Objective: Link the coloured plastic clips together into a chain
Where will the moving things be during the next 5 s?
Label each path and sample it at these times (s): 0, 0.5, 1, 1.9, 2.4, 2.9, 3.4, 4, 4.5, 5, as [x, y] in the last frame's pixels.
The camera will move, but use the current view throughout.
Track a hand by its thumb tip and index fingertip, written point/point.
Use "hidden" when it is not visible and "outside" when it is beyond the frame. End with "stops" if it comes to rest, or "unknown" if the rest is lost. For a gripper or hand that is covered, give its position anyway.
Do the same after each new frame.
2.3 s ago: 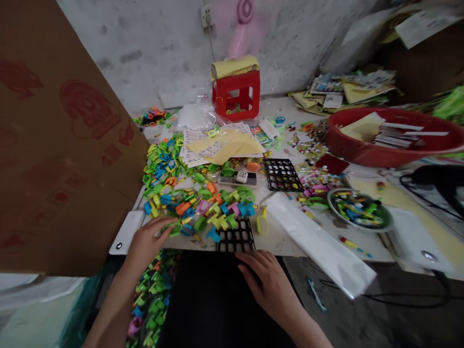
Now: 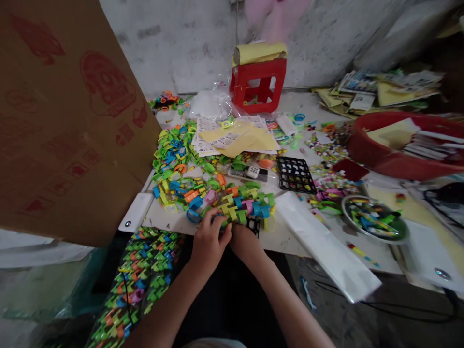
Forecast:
black grid rack with coloured clips: [241, 214] [242, 212] [243, 212] [243, 212] [251, 218] [254, 218] [253, 213] [254, 215] [255, 215] [254, 220]
blue plastic ring clip: [194, 210] [194, 210] [194, 210] [194, 209] [202, 278] [283, 231] [272, 230] [271, 229] [281, 246] [257, 244]
left hand: [226, 225]/[227, 218] [236, 221]/[233, 217] [241, 222]/[234, 217] [193, 223]/[196, 213] [213, 282]/[215, 258] [244, 241]/[248, 224] [260, 236]/[260, 211] [253, 235]/[258, 214] [248, 243]/[259, 210] [256, 256]/[249, 228]
right hand: [230, 229]/[228, 229] [233, 231]/[232, 233] [233, 232]/[234, 233] [237, 234]/[235, 229] [230, 290]/[228, 271] [263, 224]/[261, 224] [259, 227]/[259, 233] [259, 228]/[258, 232] [257, 238]/[254, 237] [251, 243]/[244, 243]

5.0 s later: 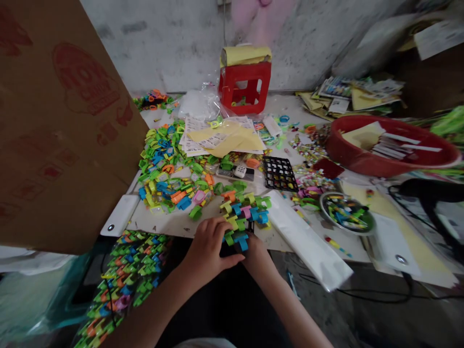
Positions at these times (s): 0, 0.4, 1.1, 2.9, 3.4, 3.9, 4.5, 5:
black grid rack with coloured clips: [238, 218] [237, 213] [229, 216] [226, 207] [227, 207] [228, 209] [222, 220] [222, 220]
blue plastic ring clip: [242, 242] [233, 228] [227, 228] hidden hidden hidden hidden hidden
yellow plastic ring clip: [265, 222] [265, 222] [265, 223] [235, 211] [233, 211] [232, 212] [234, 218] [234, 218]
orange plastic ring clip: [178, 196] [178, 196] [178, 196] [178, 196] [178, 196] [178, 196] [167, 196] [235, 279]
left hand: [239, 253]/[233, 227] [237, 232]/[233, 220] [230, 231]/[225, 204] [235, 213]/[231, 199] [238, 212]/[229, 196] [243, 214]/[231, 196] [169, 198]/[171, 200] [226, 302]/[233, 274]
right hand: [236, 241]/[230, 241] [233, 236]/[227, 237] [265, 212]/[253, 211] [237, 220]/[232, 216] [234, 221]/[231, 220] [231, 220]/[230, 222] [254, 239]/[249, 235] [237, 266]/[229, 265]

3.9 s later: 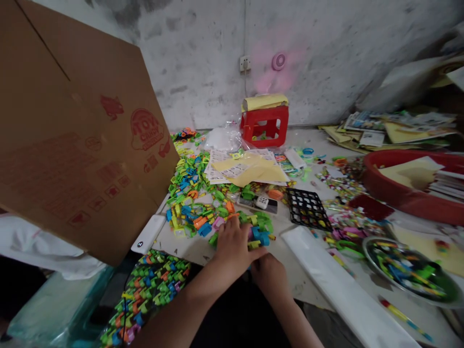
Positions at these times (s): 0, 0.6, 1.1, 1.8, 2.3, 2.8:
black grid rack with coloured clips: [249, 241] [243, 251] [243, 251] [250, 246] stops
orange plastic ring clip: [200, 222] [193, 219] [257, 325] [272, 262] [268, 259] [263, 255]
left hand: [265, 248]/[253, 227] [194, 222]/[195, 224] [246, 347]/[255, 314] [261, 253]/[264, 244] [269, 264]/[267, 248] [268, 260]/[264, 238]
right hand: [252, 254]/[252, 256] [279, 280]/[273, 275] [259, 311]/[250, 308] [263, 258]/[258, 263] unknown

